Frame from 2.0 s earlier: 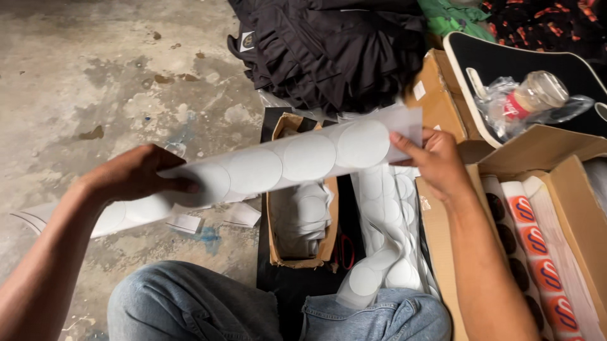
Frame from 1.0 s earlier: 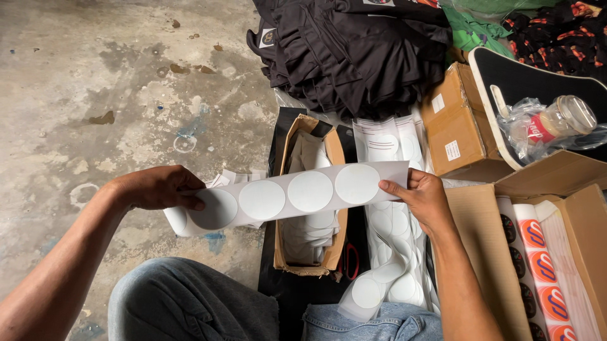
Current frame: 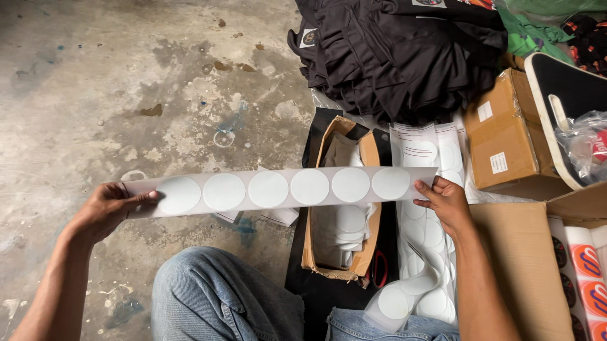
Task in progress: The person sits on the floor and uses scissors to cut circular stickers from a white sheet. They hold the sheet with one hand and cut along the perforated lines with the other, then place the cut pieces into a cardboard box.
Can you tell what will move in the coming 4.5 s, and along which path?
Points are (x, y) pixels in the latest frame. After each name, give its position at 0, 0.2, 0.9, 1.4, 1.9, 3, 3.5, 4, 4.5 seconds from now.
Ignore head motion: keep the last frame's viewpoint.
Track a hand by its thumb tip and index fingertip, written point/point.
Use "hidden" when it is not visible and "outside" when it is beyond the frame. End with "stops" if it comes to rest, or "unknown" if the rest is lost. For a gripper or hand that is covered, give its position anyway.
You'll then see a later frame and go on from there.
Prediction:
white strip of round stickers: (278, 189) (280, 190) (270, 196) (270, 213) (286, 216) (289, 200) (270, 198) (263, 193) (257, 196)
red and black scissors: (377, 268) (377, 268) (377, 268) (377, 268) (377, 268) (403, 263) (339, 257) (323, 243) (319, 242)
left hand: (153, 199)/(160, 196) (154, 200)/(158, 201) (142, 213)/(148, 208) (161, 205)/(135, 184) (341, 195)/(330, 196) (297, 194)/(280, 202) (277, 188)/(260, 195) (269, 184)/(240, 191) (262, 188)/(234, 194)
right hand: (417, 183)/(416, 181) (417, 184)/(418, 180) (408, 181)/(407, 176) (378, 189)/(378, 188) (380, 188)/(381, 186) (398, 275)/(395, 273) (341, 269)/(329, 274) (329, 273)/(316, 261) (312, 276)/(320, 285)

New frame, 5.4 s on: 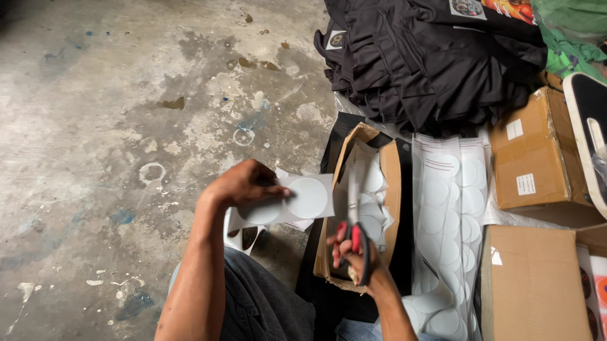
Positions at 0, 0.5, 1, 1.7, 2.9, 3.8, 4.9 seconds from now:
white strip of round stickers: (282, 204) (319, 228) (329, 221) (324, 222) (311, 230) (334, 214) (332, 215)
red and black scissors: (354, 227) (443, 225) (364, 298) (364, 282) (363, 278) (414, 269) (361, 280)
left hand: (292, 196)/(276, 199) (344, 219)/(331, 220) (349, 209)/(327, 207) (351, 215)/(323, 209) (353, 227)/(334, 224) (351, 210)/(331, 210) (350, 212)/(324, 206)
right hand: (337, 247)/(339, 240) (406, 226)/(416, 232) (370, 337)/(349, 309) (352, 303)/(364, 317) (344, 287)/(349, 301) (398, 288)/(390, 264) (344, 289)/(347, 305)

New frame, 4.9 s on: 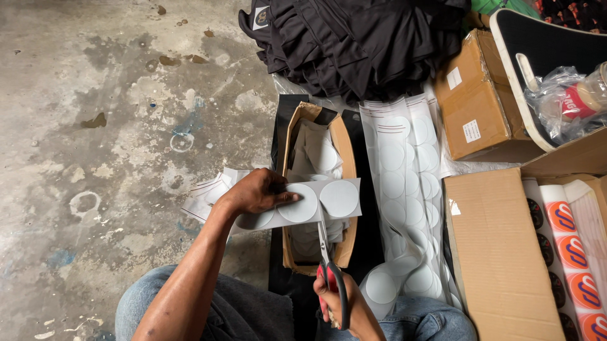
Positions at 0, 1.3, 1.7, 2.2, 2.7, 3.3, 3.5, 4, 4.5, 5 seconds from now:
white strip of round stickers: (283, 207) (282, 224) (281, 202) (284, 206) (285, 207) (284, 209) (283, 210) (284, 210) (284, 210) (270, 215)
red and black scissors: (327, 263) (382, 204) (366, 251) (328, 273) (327, 269) (324, 268) (321, 265) (320, 262) (321, 263) (323, 266)
left hand: (300, 200)/(273, 199) (303, 215)/(284, 216) (293, 195)/(281, 198) (295, 200)/(272, 199) (296, 202)/(280, 201) (297, 204)/(274, 202) (296, 205)/(283, 202) (296, 205)/(280, 203) (296, 205)/(277, 203) (295, 206)/(283, 206)
right hand: (313, 277)/(319, 291) (341, 215)/(359, 217) (358, 273)/(347, 262) (328, 309)/(320, 296) (330, 305)/(319, 292) (325, 303)/(315, 289) (319, 303)/(313, 287) (317, 296)/(310, 285) (317, 297)/(314, 288) (315, 295)/(317, 298)

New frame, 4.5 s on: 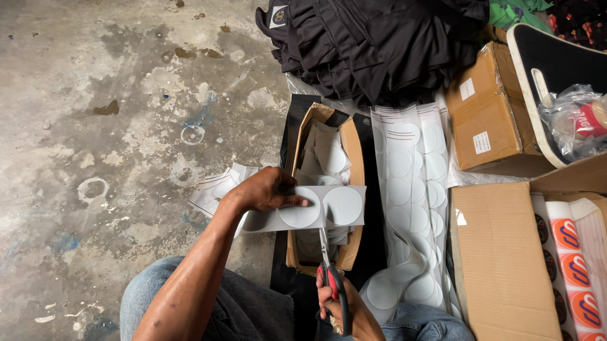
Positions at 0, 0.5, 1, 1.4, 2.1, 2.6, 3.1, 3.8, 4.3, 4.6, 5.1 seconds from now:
white strip of round stickers: (294, 209) (281, 213) (281, 217) (283, 220) (310, 217) (302, 216) (299, 203) (298, 203) (289, 211) (281, 215) (281, 219)
red and black scissors: (327, 264) (328, 268) (327, 266) (326, 259) (400, 204) (401, 205) (332, 269) (329, 260) (328, 254) (326, 258) (333, 253)
left hand: (307, 205)/(287, 201) (306, 206)/(293, 205) (308, 209)/(296, 209) (310, 216)/(294, 215) (309, 219)/(296, 214) (308, 213)/(291, 211) (305, 199)/(292, 196) (307, 201)/(288, 199) (308, 208)/(296, 207) (308, 209)/(298, 208) (310, 216)/(289, 213)
right hand: (321, 298)/(318, 289) (319, 296)/(321, 299) (309, 290)/(323, 294) (310, 281)/(318, 287) (358, 220)/(376, 218) (364, 218)/(378, 220) (336, 307)/(321, 291) (320, 289)/(324, 297) (320, 290)/(325, 297) (307, 278)/(317, 284) (312, 271)/(324, 271)

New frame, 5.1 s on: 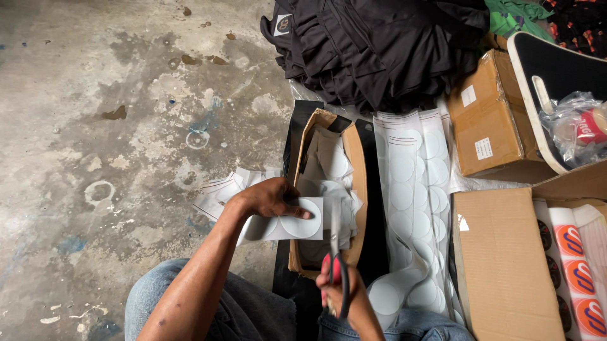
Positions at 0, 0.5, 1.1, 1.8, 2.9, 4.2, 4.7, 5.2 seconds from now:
white strip of round stickers: (283, 222) (309, 219) (307, 211) (303, 210) (294, 229) (329, 183) (323, 187) (309, 195)
red and black scissors: (335, 256) (402, 217) (330, 277) (325, 270) (357, 221) (323, 243) (321, 242) (321, 236)
left hand: (311, 219)/(291, 216) (307, 220)/(301, 215) (308, 210)/(301, 207) (307, 212)/(296, 210) (316, 228)/(306, 223) (310, 182)/(298, 192) (310, 188)/(305, 193) (315, 198)/(299, 201)
right hand: (313, 274)/(325, 274) (368, 224)/(379, 228) (334, 315)/(320, 299) (314, 298)/(324, 300) (325, 239)/(335, 235) (318, 267)/(315, 264) (308, 257)/(311, 264) (306, 245)/(314, 262)

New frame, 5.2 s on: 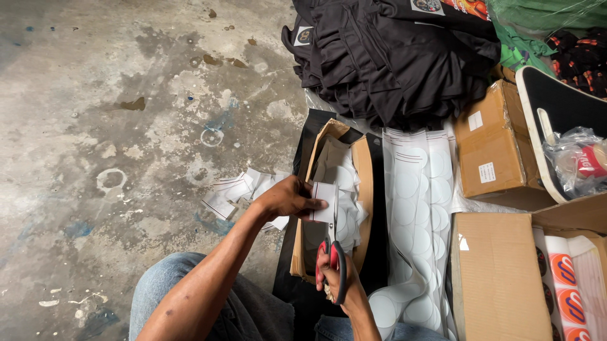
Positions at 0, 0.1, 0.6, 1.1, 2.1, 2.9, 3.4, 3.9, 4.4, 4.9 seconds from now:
red and black scissors: (334, 242) (333, 241) (392, 277) (377, 269) stops
white strip of round stickers: (410, 265) (410, 265) (410, 265) (427, 269) (410, 275) (396, 241) (506, 203) outside outside outside
left hand: (327, 206)/(312, 207) (325, 204)/(311, 207) (283, 182)/(259, 146) (292, 186)/(275, 150) (411, 243)/(385, 263) (395, 180)/(399, 202) (586, 125)/(577, 16) outside outside outside
right hand: (315, 251)/(320, 268) (312, 252)/(317, 266) (384, 266)/(386, 279) (384, 279)/(378, 263) (404, 259)/(411, 248) (432, 227)/(438, 232) (546, 175)/(588, 150) unknown

